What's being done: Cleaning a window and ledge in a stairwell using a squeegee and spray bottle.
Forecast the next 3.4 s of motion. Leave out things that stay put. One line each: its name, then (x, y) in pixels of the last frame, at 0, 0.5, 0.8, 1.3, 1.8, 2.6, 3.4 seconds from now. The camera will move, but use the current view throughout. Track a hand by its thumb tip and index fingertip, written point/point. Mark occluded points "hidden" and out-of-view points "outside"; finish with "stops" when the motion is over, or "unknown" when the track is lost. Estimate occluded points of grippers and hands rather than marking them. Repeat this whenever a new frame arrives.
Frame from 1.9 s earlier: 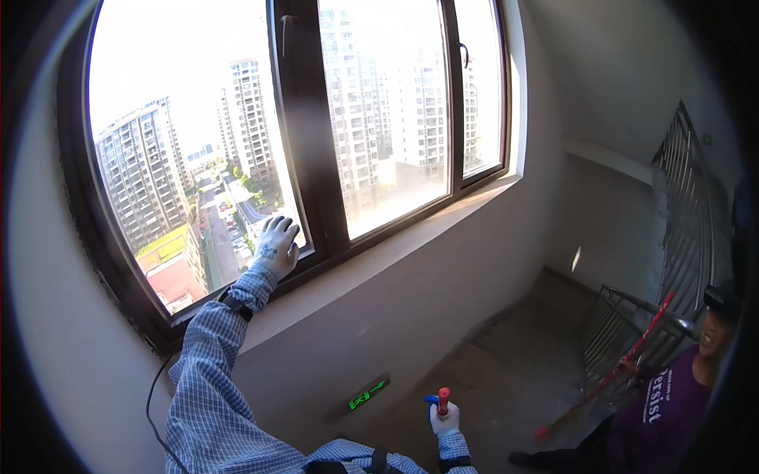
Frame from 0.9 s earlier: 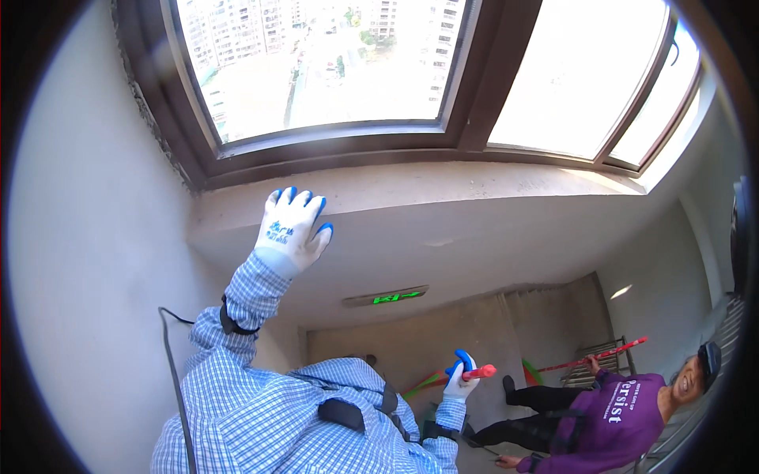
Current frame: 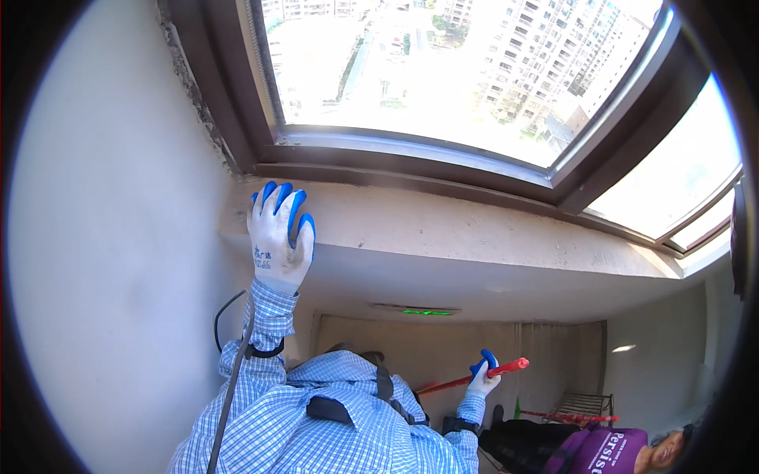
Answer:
red-handled broom with green bristles: (463, 380) (469, 347) (468, 333) stops
right hand: (486, 359)/(486, 351) (486, 323)/(490, 314) (479, 309)/(478, 302) (477, 307)/(476, 300) (475, 309)/(473, 301) (476, 311)/(479, 304) (482, 314)/(483, 309)

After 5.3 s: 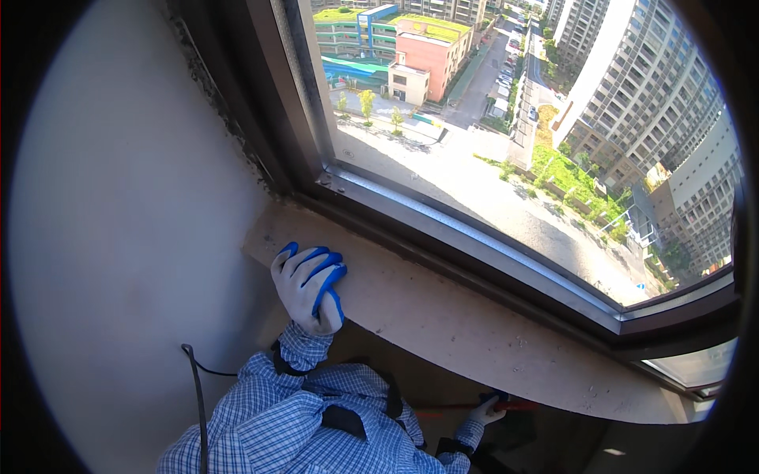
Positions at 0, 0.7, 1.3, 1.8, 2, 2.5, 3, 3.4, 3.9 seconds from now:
red-handled broom with green bristles: (467, 406) (468, 407) (469, 408) (467, 405) (466, 412) (480, 385) (489, 383) stops
left hand: (338, 285)/(338, 264) (336, 286)/(339, 265) (335, 286)/(342, 266) (336, 284)/(339, 265) (343, 289)/(345, 268) (316, 261)/(327, 234) (329, 263)/(342, 239) (332, 266)/(345, 241) (339, 269)/(350, 244)
right hand: (498, 395)/(504, 394) (498, 397)/(507, 397) (500, 397)/(506, 395) (499, 393)/(504, 391) (499, 401)/(504, 400) (478, 379)/(480, 378) (488, 375)/(493, 374) stops

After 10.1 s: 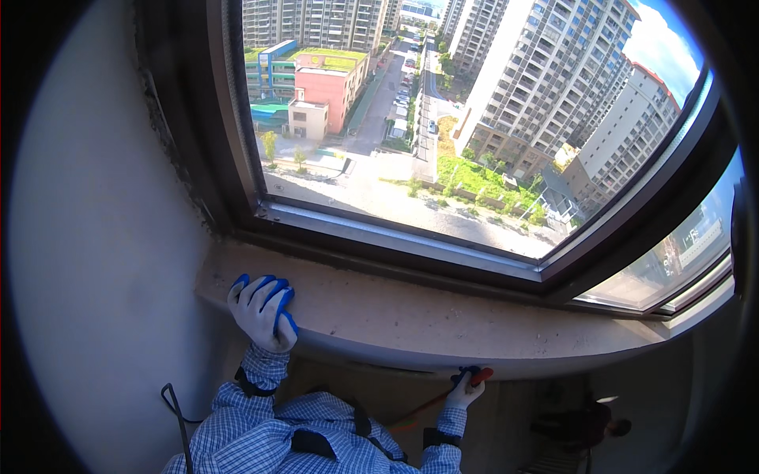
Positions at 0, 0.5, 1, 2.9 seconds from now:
red-handled broom with green bristles: (442, 396) (455, 364) (446, 368) (432, 461)
left hand: (285, 309)/(286, 287) (267, 290)/(272, 264) (270, 287)/(276, 263) outside/(459, 473)
right hand: (468, 371)/(470, 366) (451, 354)/(452, 358) (442, 358)/(444, 359) (422, 451)/(424, 445)

